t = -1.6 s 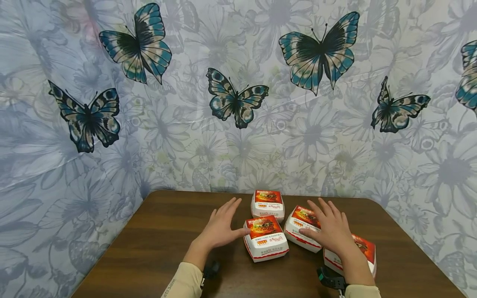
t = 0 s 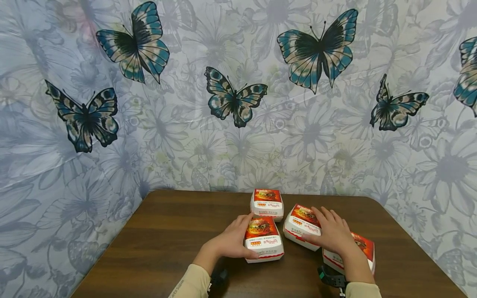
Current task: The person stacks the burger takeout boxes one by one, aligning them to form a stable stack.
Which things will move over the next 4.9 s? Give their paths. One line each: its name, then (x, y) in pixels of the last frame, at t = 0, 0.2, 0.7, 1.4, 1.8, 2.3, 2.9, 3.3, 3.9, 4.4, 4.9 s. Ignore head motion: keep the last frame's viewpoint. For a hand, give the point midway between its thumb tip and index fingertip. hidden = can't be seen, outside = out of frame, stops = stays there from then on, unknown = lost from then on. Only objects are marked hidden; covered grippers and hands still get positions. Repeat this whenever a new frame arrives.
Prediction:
white and red burger box: (262, 238) (260, 239) (260, 239) (260, 239) (260, 240) (260, 241) (260, 242) (260, 248) (261, 253) stops
white and red burger box: (305, 227) (305, 227) (305, 227) (306, 225) (306, 216) (300, 206) (283, 212) (271, 222) (264, 226) (263, 227) hidden
left hand: (257, 235) (254, 235) (248, 234) (249, 236) (250, 235) (249, 235) (249, 236) (250, 236) (251, 237) (250, 235) (245, 223)
right hand: (307, 223) (308, 225) (309, 226) (310, 224) (312, 215) (306, 208) (289, 214) (276, 221) (268, 225) (266, 226) unknown

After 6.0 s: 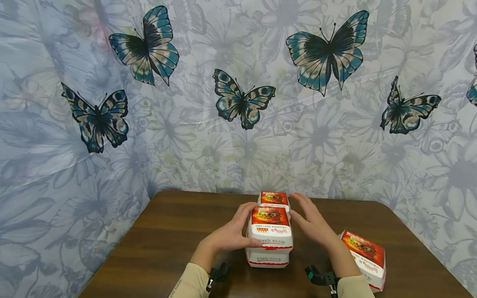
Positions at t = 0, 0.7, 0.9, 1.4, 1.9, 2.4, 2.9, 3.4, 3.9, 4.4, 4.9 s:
white and red burger box: (274, 199) (269, 201) (269, 201) (272, 200) (276, 202) (285, 207) (289, 209) (293, 212) (295, 213) (300, 205) (305, 196)
right hand: (290, 204) (276, 204) (277, 205) (279, 207) (283, 211) (290, 217) (292, 220) (297, 220) (301, 221) (309, 213) (315, 203)

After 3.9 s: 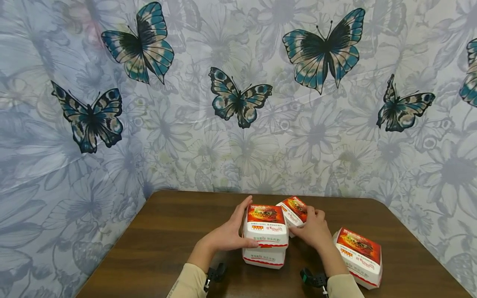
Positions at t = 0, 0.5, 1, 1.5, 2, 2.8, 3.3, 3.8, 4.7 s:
white and red burger box: (266, 227) (266, 227) (265, 228) (265, 227) (265, 230) (265, 238) (266, 238) (270, 234) (270, 236)
white and red burger box: (294, 213) (299, 206) (304, 196) (290, 191) (279, 203) (269, 208) stops
left hand: (255, 220) (255, 218) (255, 219) (254, 218) (253, 216) (252, 216) (252, 216) (254, 213) (249, 204)
right hand: (298, 220) (307, 211) (313, 202) (304, 197) (293, 207) (281, 212) (280, 212) (284, 207) (287, 207)

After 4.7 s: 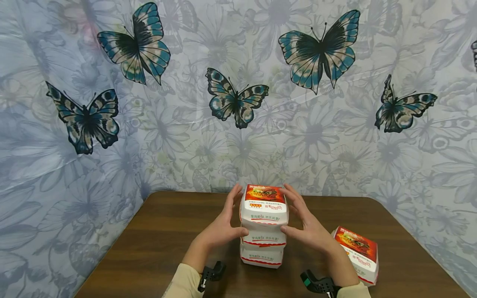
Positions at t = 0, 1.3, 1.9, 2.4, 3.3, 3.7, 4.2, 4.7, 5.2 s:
white and red burger box: (355, 255) (355, 255) (352, 253) (348, 249) (315, 231) (310, 229) (311, 228) (314, 208) (319, 191)
right hand: (282, 209) (339, 210) (343, 235) (342, 239) (315, 230) (315, 230) (316, 229) (323, 211) (328, 197)

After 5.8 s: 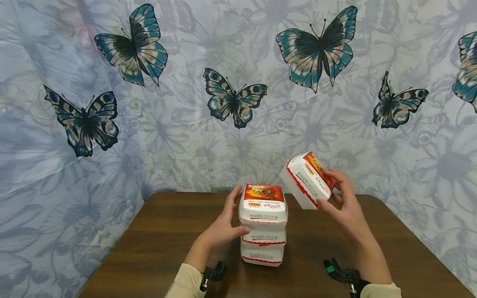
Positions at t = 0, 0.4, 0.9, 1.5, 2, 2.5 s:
white and red burger box: (308, 180) (286, 172) (274, 181) (268, 186) stops
right hand: (322, 186) (302, 173) (289, 181) (279, 183) (275, 180) (275, 182)

